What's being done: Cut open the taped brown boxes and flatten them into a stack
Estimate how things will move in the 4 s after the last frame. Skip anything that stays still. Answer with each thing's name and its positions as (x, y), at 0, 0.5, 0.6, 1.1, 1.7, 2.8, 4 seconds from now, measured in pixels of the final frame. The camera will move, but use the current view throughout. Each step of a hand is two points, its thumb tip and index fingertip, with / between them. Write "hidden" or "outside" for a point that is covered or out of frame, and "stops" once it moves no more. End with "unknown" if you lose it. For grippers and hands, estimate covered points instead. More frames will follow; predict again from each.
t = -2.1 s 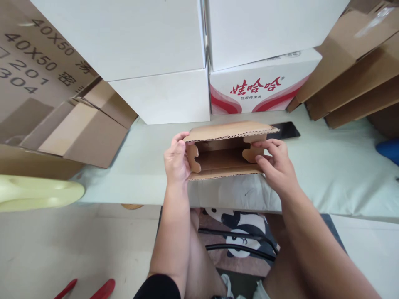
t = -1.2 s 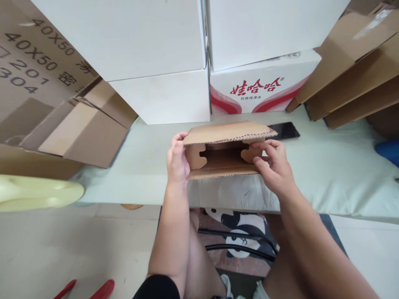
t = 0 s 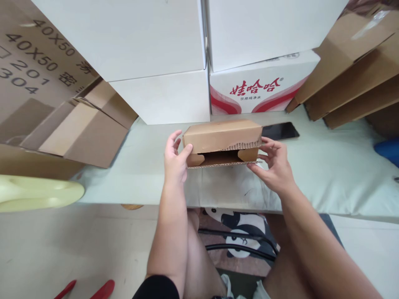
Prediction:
small brown cardboard box: (223, 144) (222, 143) (221, 142) (224, 137) (230, 140) (238, 140) (236, 145)
left hand: (193, 143)/(181, 133) (191, 146)/(184, 136) (191, 144)/(184, 136) (196, 152)/(183, 136) (191, 147)/(188, 134) (210, 149)/(197, 139) unknown
right hand: (247, 164)/(261, 146) (245, 159)/(251, 139) (244, 161)/(250, 141) (260, 150)/(253, 142) (259, 153)/(264, 149) (262, 158)/(271, 144) (259, 166)/(264, 144)

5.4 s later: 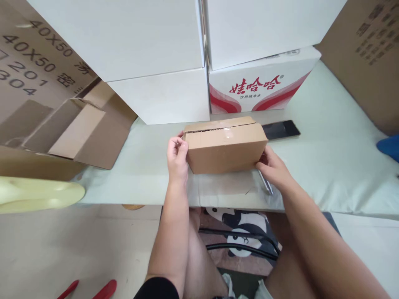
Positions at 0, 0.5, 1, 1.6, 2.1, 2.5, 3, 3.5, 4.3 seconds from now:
small brown cardboard box: (224, 145) (225, 147) (226, 147) (227, 148) (237, 155) (246, 161) (252, 165) stops
white utility knife: (266, 182) (267, 178) (265, 175) (266, 175) (270, 158) (334, 154) (352, 176) (320, 162) (308, 164)
left hand: (187, 140)/(183, 144) (189, 143)/(190, 142) (192, 143)/(190, 144) (196, 146)/(192, 141) unknown
right hand: (255, 164)/(252, 152) (254, 165)/(253, 163) (252, 155)/(257, 151) (253, 155)/(257, 150) (265, 149)/(272, 144) (335, 140)/(341, 144) outside/(342, 148) (306, 146)/(302, 158) (285, 158)/(286, 161)

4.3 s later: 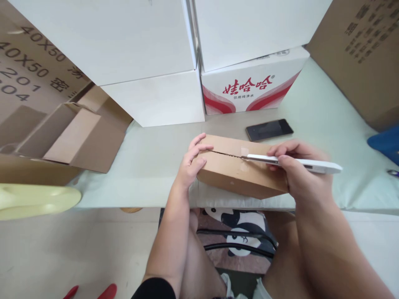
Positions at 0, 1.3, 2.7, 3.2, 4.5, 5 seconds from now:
white utility knife: (292, 163) (294, 164) (298, 165) (328, 158) hidden hidden
left hand: (208, 160)/(212, 149) (208, 160)/(212, 150) (208, 159)/(211, 150) (207, 159)/(211, 150) (206, 159)/(210, 150) (205, 157)/(201, 148)
right hand: (274, 157)/(275, 161) (279, 161)/(279, 162) (283, 160)/(284, 163) (367, 138)/(344, 152) (271, 158)/(267, 156) (293, 147)/(286, 148)

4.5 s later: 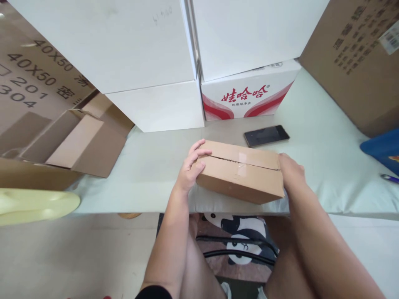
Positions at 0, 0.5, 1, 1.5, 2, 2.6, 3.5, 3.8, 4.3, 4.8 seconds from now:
small brown cardboard box: (240, 170) (240, 169) (238, 166) (236, 162) (236, 164) (239, 166) (240, 168) stops
white utility knife: hidden hidden hidden hidden hidden (318, 156) (284, 164) stops
left hand: (206, 163)/(210, 154) (204, 161)/(201, 152) (200, 155)/(198, 151) (199, 155)/(200, 147) (201, 156)/(198, 153) (204, 161)/(205, 150) (206, 162)/(206, 153) stops
right hand: (269, 162)/(265, 161) (289, 152)/(282, 153) (278, 150)/(275, 154) (278, 149)/(274, 149) (271, 166)/(269, 162) (310, 144)/(316, 150) (267, 161)/(270, 163) (267, 162)/(271, 165) (267, 162)/(271, 165) (269, 163)/(275, 168)

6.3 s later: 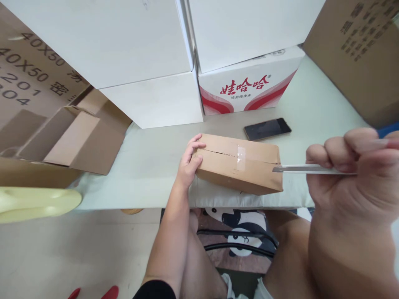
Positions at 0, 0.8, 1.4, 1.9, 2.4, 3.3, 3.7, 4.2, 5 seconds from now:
white utility knife: (330, 169) (338, 172) (336, 175) (337, 177) (309, 158) (280, 157) (279, 157) (278, 157) (276, 166)
right hand: (366, 159)/(380, 167) (344, 154)/(346, 151) (327, 164)/(326, 168) outside/(352, 166) (282, 147)/(281, 144) (261, 157)/(259, 153) (261, 157)/(258, 153) (260, 157)/(257, 154) (260, 162)/(260, 168)

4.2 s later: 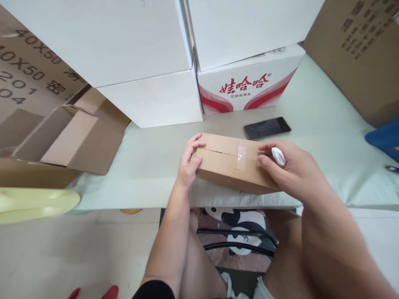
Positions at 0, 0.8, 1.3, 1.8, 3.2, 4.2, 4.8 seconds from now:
small brown cardboard box: (239, 163) (239, 164) (238, 164) (238, 163) (237, 168) stops
white utility knife: (278, 156) (276, 165) (276, 163) (283, 160) hidden (283, 175) (343, 166)
left hand: (203, 157)/(204, 147) (203, 157)/(204, 148) (199, 155)/(195, 154) (201, 154)/(197, 147) (203, 154)/(201, 147) (200, 154)/(194, 162) (198, 154)/(194, 162)
right hand: (260, 157)/(257, 153) (259, 162)/(260, 168) (260, 159)/(269, 175) (267, 156)/(269, 173) unknown

